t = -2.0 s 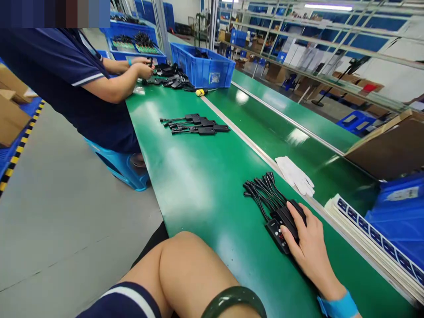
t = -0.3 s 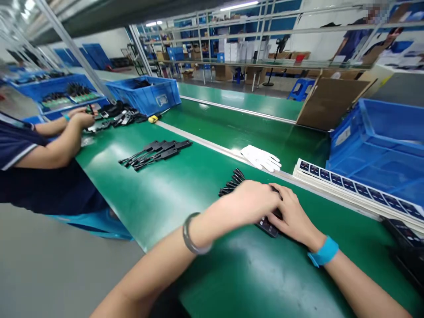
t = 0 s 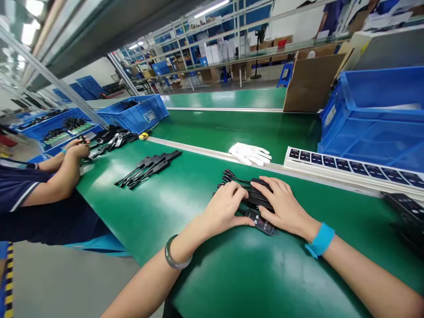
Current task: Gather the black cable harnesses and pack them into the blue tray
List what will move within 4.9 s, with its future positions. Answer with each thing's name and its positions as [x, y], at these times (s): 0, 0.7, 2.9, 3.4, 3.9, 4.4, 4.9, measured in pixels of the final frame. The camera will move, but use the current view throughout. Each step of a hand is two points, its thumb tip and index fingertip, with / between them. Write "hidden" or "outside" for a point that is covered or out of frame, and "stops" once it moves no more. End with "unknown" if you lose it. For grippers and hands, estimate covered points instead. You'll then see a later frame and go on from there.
bunch of black cable harnesses: [256, 203] [251, 201] outside hidden hidden hidden hidden
bunch of black cable harnesses: [407, 214] [407, 214] [407, 214] [407, 214] [404, 231] [339, 243] [302, 234]
left hand: [257, 228]/[246, 201] [248, 221]/[242, 207] unknown
right hand: [261, 206]/[252, 186] [254, 219]/[254, 184] unknown

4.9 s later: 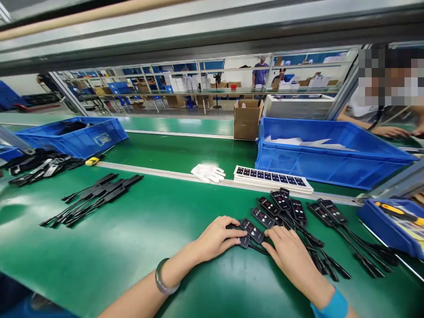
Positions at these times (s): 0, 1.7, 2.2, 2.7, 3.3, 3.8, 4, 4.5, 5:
bunch of black cable harnesses: [252, 234] [256, 254] [256, 254] [256, 255] [258, 253] [256, 252] [256, 255] [257, 265] [258, 261]
left hand: [241, 243]/[248, 233] [251, 266]/[258, 237] [251, 267]/[258, 236] [251, 266]/[259, 238] [252, 272]/[259, 230] [249, 275]/[258, 233] [248, 278]/[261, 242] [249, 295]/[261, 254] [247, 290]/[260, 238]

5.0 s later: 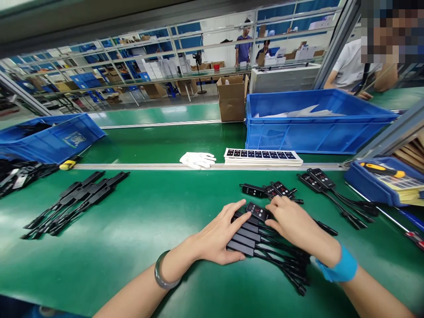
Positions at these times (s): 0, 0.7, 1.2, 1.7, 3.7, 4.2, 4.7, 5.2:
bunch of black cable harnesses: [254, 236] [246, 216] [209, 203] [221, 234] hidden hidden hidden hidden
left hand: [245, 263]/[254, 215] [240, 235]/[225, 186] [211, 193]/[217, 181] [217, 236]/[218, 197] [402, 306]/[376, 253] outside/[395, 260] outside/[400, 264] unknown
right hand: [268, 216]/[266, 212] [241, 235]/[243, 197] [261, 196]/[257, 198] [231, 266]/[233, 202] unknown

